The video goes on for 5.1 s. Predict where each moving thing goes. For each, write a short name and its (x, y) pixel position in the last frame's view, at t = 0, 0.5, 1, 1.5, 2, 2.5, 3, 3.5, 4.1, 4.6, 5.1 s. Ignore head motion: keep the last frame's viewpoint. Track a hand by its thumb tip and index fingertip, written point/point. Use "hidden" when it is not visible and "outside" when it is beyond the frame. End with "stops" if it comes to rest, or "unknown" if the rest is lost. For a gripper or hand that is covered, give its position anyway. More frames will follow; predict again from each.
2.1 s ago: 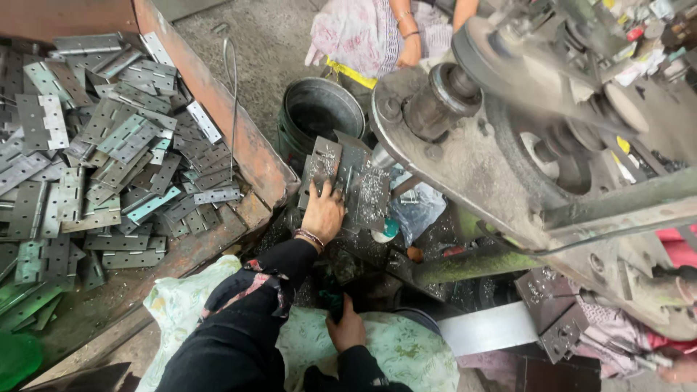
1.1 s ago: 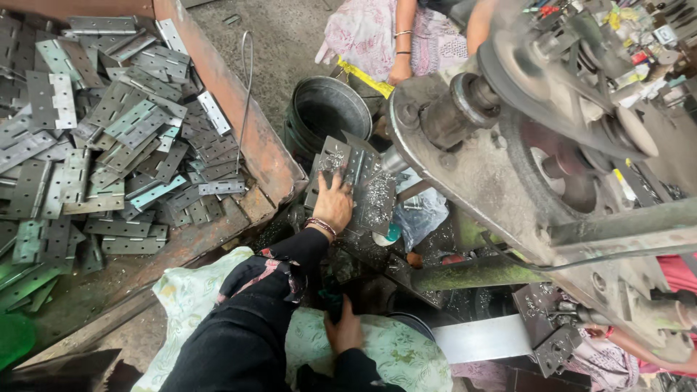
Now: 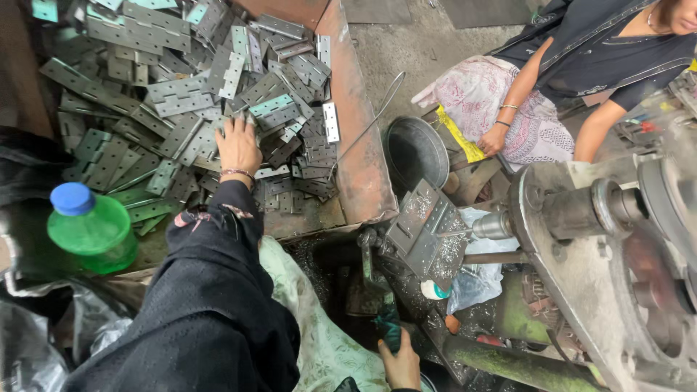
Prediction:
steel butt hinge: hidden hidden hidden (309, 192) (418, 256) (418, 250) (414, 247) (410, 249) (418, 253) (418, 251) (418, 244)
left hand: (253, 141)/(251, 119) (267, 124)/(266, 108) (263, 183)/(267, 157) (294, 199)/(298, 175) (402, 291)/(418, 270) (401, 275)/(417, 258) (405, 269)/(414, 252) (401, 269)/(411, 252) (391, 278)/(403, 256) (396, 276)/(393, 260) (404, 264)/(396, 255)
right hand: (380, 342)/(400, 327) (377, 345)/(398, 329) (378, 342)/(399, 328) (374, 340)/(394, 323) (375, 343)/(398, 325) (375, 343)/(398, 327) (376, 343)/(399, 325) (377, 343)/(401, 323) (392, 296)/(422, 270) (390, 296)/(420, 268) (369, 343)/(397, 318)

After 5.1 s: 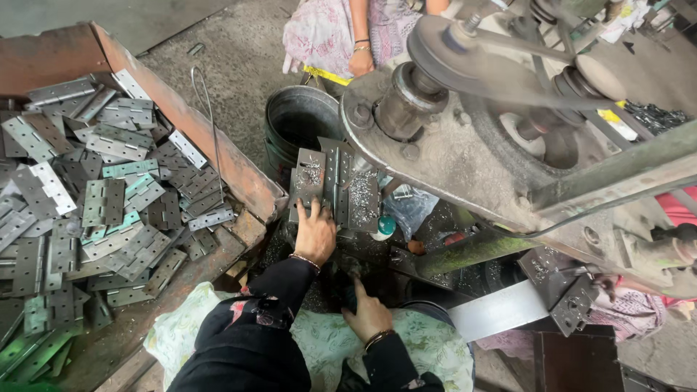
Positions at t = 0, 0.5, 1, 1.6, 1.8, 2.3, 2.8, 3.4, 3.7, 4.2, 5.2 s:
drill press lever with green grip: (347, 296) (349, 300) (341, 304) (343, 308) (343, 305) (341, 313) (349, 297) (347, 297) (348, 292) stops
steel butt hinge: (338, 169) (339, 164) (338, 157) (339, 154) (336, 152) hidden hidden hidden hidden hidden hidden
steel butt hinge: (335, 204) (336, 202) (335, 195) (340, 194) (337, 193) (336, 188) (338, 174) (336, 171) (335, 204) (331, 223) (332, 220)
left hand: (331, 229)/(324, 224) (331, 222)/(324, 213) (332, 219)/(325, 210) (337, 211)/(330, 203) (339, 221)/(329, 211) (336, 218)/(329, 200) (336, 203)/(330, 197) (331, 202)/(326, 192) (332, 237)/(324, 233) (328, 245)/(329, 231) (327, 223)/(323, 209)
right hand: (345, 313)/(359, 277) (346, 314)/(360, 286) (337, 320)/(352, 292) (337, 317)/(353, 291) (338, 312)/(355, 285) (334, 320)/(352, 295) (343, 309)/(359, 281) (342, 312)/(356, 284) (344, 307)/(359, 280) (343, 305)/(360, 280) (345, 243)/(340, 222)

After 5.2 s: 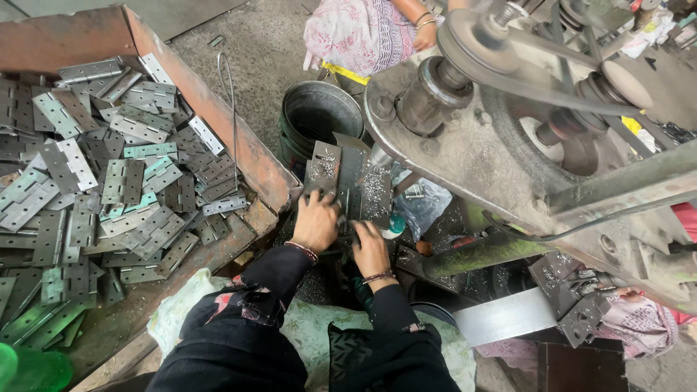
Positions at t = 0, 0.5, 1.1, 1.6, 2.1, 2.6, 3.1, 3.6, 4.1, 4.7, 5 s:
drill press lever with green grip: (360, 290) (358, 296) (359, 293) (352, 305) (353, 306) (348, 310) (368, 286) (363, 280) (357, 285) stops
steel butt hinge: (344, 218) (345, 196) (347, 190) (349, 187) (354, 179) (352, 172) (349, 170) stops
steel butt hinge: hidden hidden hidden hidden hidden hidden hidden hidden (225, 180) (344, 205) (347, 204)
left hand: (340, 221)/(336, 206) (345, 221)/(338, 210) (345, 212)/(339, 203) (347, 208)/(342, 197) (350, 202)/(343, 193) (350, 205)/(344, 193) (320, 196)/(315, 181) (161, 231)/(154, 213) (229, 190)/(208, 165) (339, 240)/(348, 219) (343, 231)/(338, 218)
right hand: (356, 241)/(353, 220) (352, 308)/(366, 281) (353, 307)/(367, 283) (347, 313)/(362, 284) (345, 317)/(362, 293) (340, 316)/(359, 292) (362, 297)/(376, 274) (360, 294)/(374, 269) (351, 300)/(368, 274) stops

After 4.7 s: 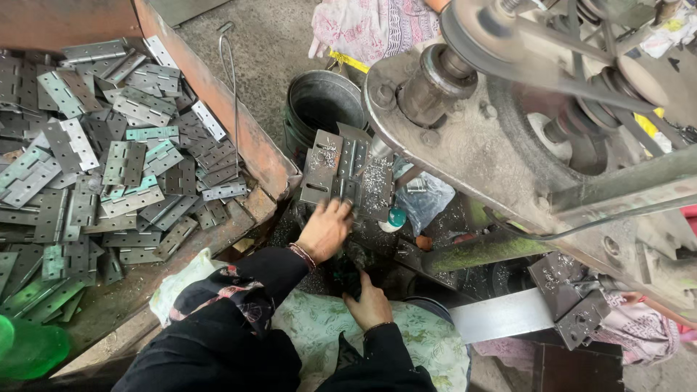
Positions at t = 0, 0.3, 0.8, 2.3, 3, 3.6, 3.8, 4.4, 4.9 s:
drill press lever with green grip: (352, 283) (352, 284) (346, 302) (344, 297) (346, 296) (345, 299) (344, 300) (352, 280) (363, 296)
steel butt hinge: (352, 161) (353, 160) (357, 159) (353, 144) hidden hidden hidden hidden hidden
steel butt hinge: (344, 198) (348, 198) (352, 196) (351, 181) (353, 172) (357, 163) (356, 164) (342, 206) (341, 206)
left hand: (338, 233)/(348, 213) (342, 225)/(338, 211) (345, 214)/(342, 199) (347, 211)/(345, 199) (346, 202)/(343, 188) (349, 193)/(345, 183) (349, 189)/(345, 181) (328, 240)/(328, 228) (336, 208)/(339, 200)
right hand: (344, 296)/(363, 268) (344, 297)/(364, 270) (337, 311)/(355, 288) (339, 309)/(356, 288) (340, 306)/(358, 282) (334, 309)/(354, 286) (337, 310)/(355, 285) (344, 294)/(363, 270) (366, 265)/(377, 250)

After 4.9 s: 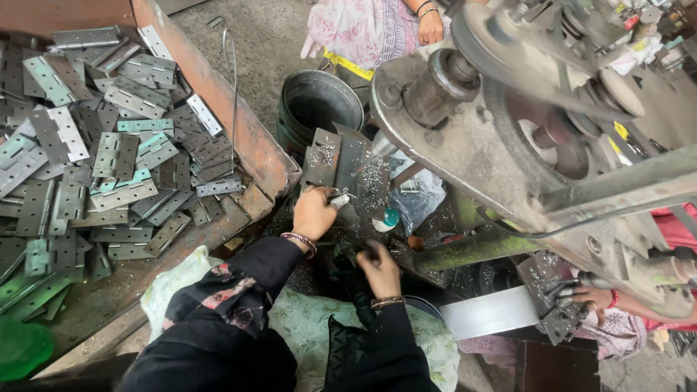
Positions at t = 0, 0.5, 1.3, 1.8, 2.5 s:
drill press lever with green grip: (358, 292) (358, 292) (350, 274) (339, 288) (340, 293)
steel butt hinge: (339, 200) (373, 193) (343, 188) (346, 179) (346, 173)
left hand: (333, 202)/(337, 194) (357, 188)/(365, 181) (341, 211)/(336, 201) (344, 205)/(339, 197) (342, 195)/(336, 186)
right hand: (361, 258)/(371, 243) (394, 213)/(398, 210) (345, 278)/(357, 252) (335, 305)/(352, 279) (333, 301)/(350, 274)

